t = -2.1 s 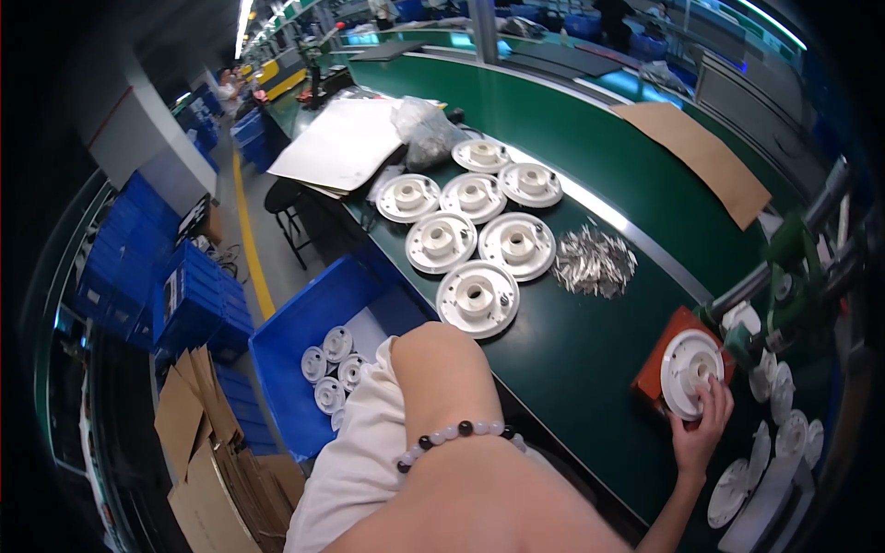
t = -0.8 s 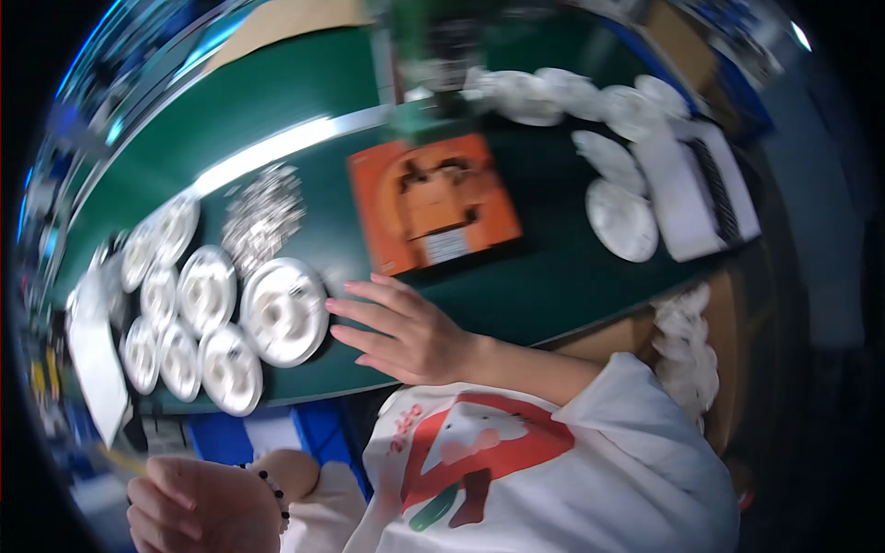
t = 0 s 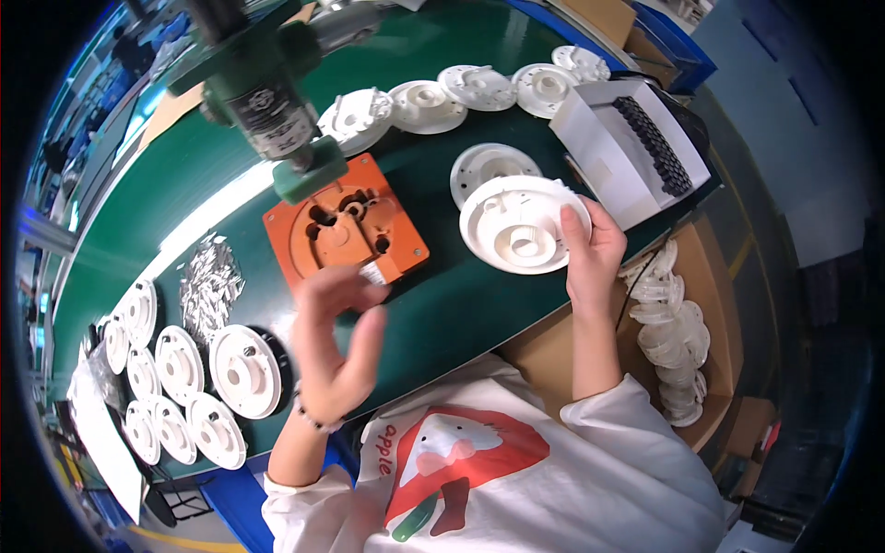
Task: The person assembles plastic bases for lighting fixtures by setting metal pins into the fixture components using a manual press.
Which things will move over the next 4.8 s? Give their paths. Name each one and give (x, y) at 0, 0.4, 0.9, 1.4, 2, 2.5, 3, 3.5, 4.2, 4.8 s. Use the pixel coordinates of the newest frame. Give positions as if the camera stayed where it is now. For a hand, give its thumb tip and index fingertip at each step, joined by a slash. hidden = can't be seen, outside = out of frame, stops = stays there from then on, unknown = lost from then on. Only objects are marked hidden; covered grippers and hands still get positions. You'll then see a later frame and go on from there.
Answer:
white round plastic base: (524, 225) (419, 253) (343, 230) (366, 239) (342, 239) stops
small metal pin: hidden hidden hidden hidden hidden hidden hidden hidden (346, 348) (412, 350)
left hand: (377, 317)/(351, 268) (380, 276)/(365, 251) (321, 201)/(310, 190) (382, 253)/(336, 201) (343, 253)/(305, 196) (239, 290)/(236, 283) (256, 287)/(251, 287) (237, 281)/(237, 284) (360, 353)/(358, 354) (254, 282)/(244, 277)
right hand: (563, 207)/(560, 203) (480, 241)/(461, 215) (400, 256)/(399, 224) (408, 250)/(401, 195) (406, 239)/(400, 196) (419, 226)/(411, 198) (418, 247)/(409, 241) (411, 237)/(403, 232) (360, 365)/(334, 356) (413, 339)/(423, 320)

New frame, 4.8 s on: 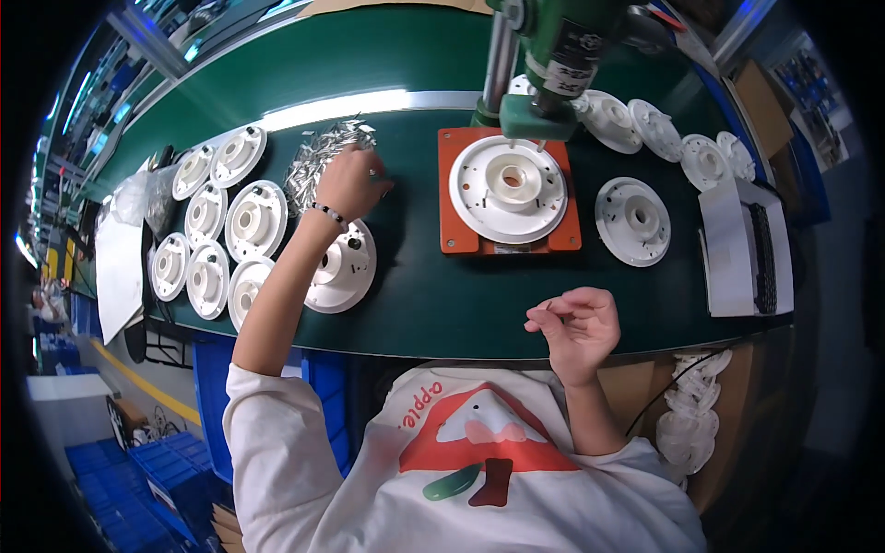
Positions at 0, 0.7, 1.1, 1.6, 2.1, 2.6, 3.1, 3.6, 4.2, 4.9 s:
small metal pin: (531, 319) (585, 253) (573, 185) (521, 161) hidden hidden hidden hidden hidden hidden
small metal pin: hidden (445, 208) (467, 200) (468, 212) (456, 217) (458, 206) hidden hidden hidden hidden
left hand: (382, 182)/(375, 173) (438, 217)/(450, 196) (458, 198)/(460, 189) (449, 215)/(451, 208) (439, 214)/(443, 213) (443, 204)/(445, 204) (460, 160)/(462, 151) (476, 157)/(481, 141) (458, 168)/(468, 158) (440, 156)/(442, 141)
right hand: (536, 310)/(556, 298) (592, 257)/(592, 244) (574, 192)/(574, 181) (521, 166)/(531, 165) (518, 176)/(519, 177) (521, 192)/(517, 176) (535, 210)/(535, 204) (539, 203)/(538, 174) (537, 207)/(538, 177) (495, 192)/(494, 178)

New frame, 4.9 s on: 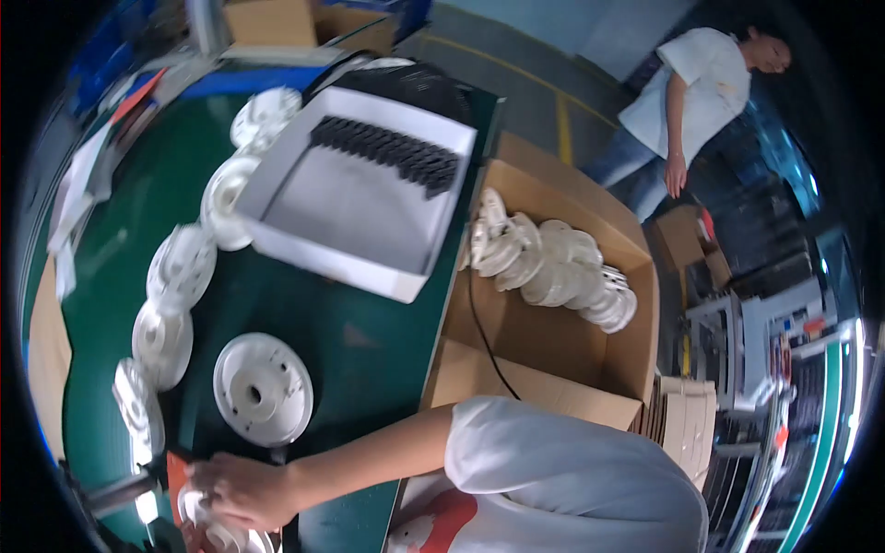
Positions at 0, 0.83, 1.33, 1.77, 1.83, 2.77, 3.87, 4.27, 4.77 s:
small black plastic piece: hidden hidden hidden hidden hidden hidden hidden (381, 164) (222, 467)
left hand: (201, 534)/(187, 521) (200, 536)/(190, 523) (256, 529)/(193, 547) (249, 521)/(190, 531) (248, 518)/(188, 528) (253, 518)/(176, 519) (247, 525)/(174, 537) stops
right hand: (231, 522)/(218, 511) (222, 528)/(225, 511) (129, 415)/(127, 408) unknown

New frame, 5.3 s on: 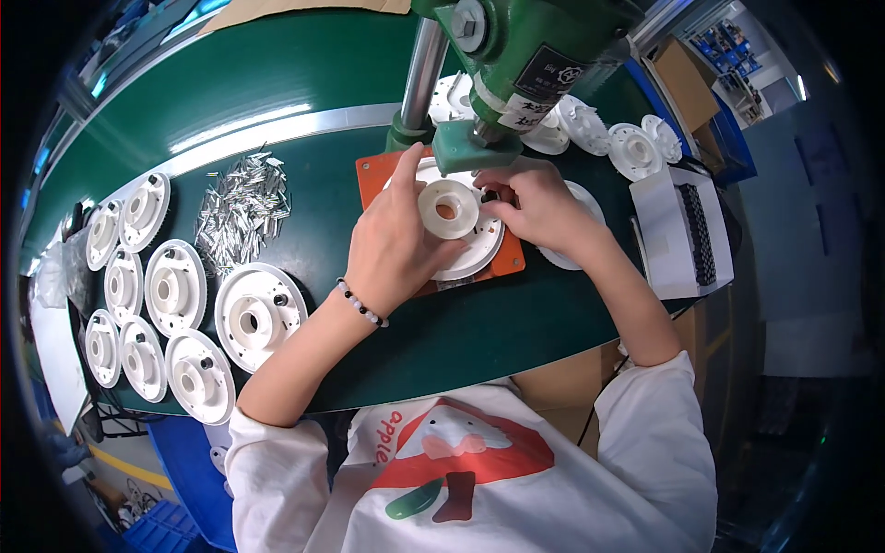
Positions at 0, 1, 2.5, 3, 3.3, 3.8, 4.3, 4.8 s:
white round plastic base: (449, 218) (449, 218) (316, 160) stops
white round plastic base: (570, 225) (570, 225) (570, 225) (570, 222) (562, 228) (529, 219) (437, 229) (454, 219)
small black plastic piece: (488, 196) hidden (349, 140) stops
left hand: (457, 240)/(419, 145) (461, 240)/(419, 141) (304, 167)/(273, 113) unknown
right hand: (489, 208)/(479, 182) (490, 209)/(490, 190) (522, 434)/(553, 410) (544, 256)/(583, 209) (547, 262)/(579, 212) (528, 265)/(549, 196) (435, 290)/(461, 200) (473, 274)/(526, 204)

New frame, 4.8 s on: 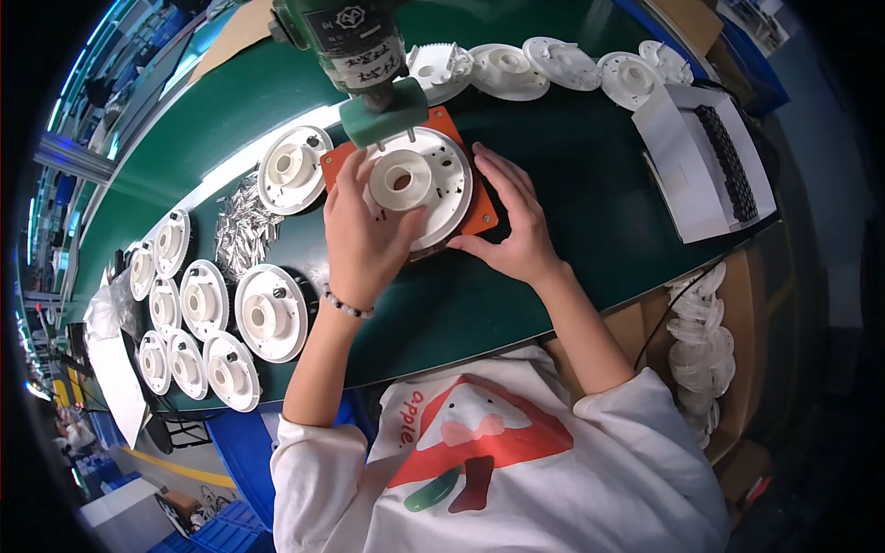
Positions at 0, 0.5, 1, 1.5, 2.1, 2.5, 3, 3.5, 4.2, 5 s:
small metal pin: hidden hidden hidden hidden hidden hidden hidden (316, 236) (401, 211) (401, 137)
small metal pin: hidden hidden hidden hidden hidden hidden hidden hidden (381, 241) (328, 212)
left hand: (420, 212)/(359, 150) (416, 206)/(352, 136) (406, 201)/(364, 138) (272, 230)/(261, 226) (265, 216)/(259, 218) (265, 237)/(259, 240) (263, 233)/(257, 232) (303, 233)/(295, 239) (381, 259)/(380, 242) (319, 219)/(324, 207)
right hand: (452, 240)/(483, 155) (451, 233)/(461, 164) (454, 223)/(467, 162) (474, 227)/(490, 180) (492, 211)/(483, 187) (492, 217)/(479, 196) (490, 213)/(477, 202) (477, 248)/(469, 237) (406, 224)/(402, 205) (411, 146)/(409, 137)

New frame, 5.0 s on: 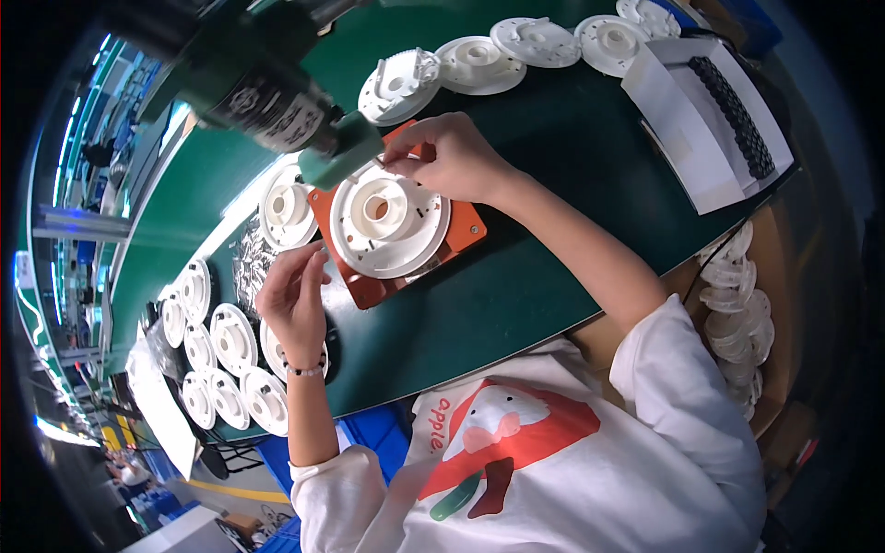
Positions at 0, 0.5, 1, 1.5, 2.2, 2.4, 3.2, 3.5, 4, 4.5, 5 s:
press lever with red knob: outside outside outside outside outside outside outside outside (498, 97) hidden outside
small metal pin: (324, 249) (328, 227) (330, 230) (334, 216) hidden hidden hidden hidden hidden hidden hidden
left hand: (316, 258)/(319, 245) (319, 237)/(320, 222) (319, 238)/(320, 225) (325, 227)/(325, 210) (359, 209)/(359, 197) (354, 209)/(357, 198) (374, 234)/(317, 183) (411, 238)/(327, 177) (416, 220)/(324, 156) (418, 221)/(329, 151) (407, 229)/(321, 167)
right hand: (391, 168)/(387, 159) (401, 180)/(396, 175) (407, 180)/(400, 177) (407, 184)/(413, 186) (412, 202)/(403, 193) (410, 201)/(408, 196) (418, 180)/(400, 168) outside outside unknown

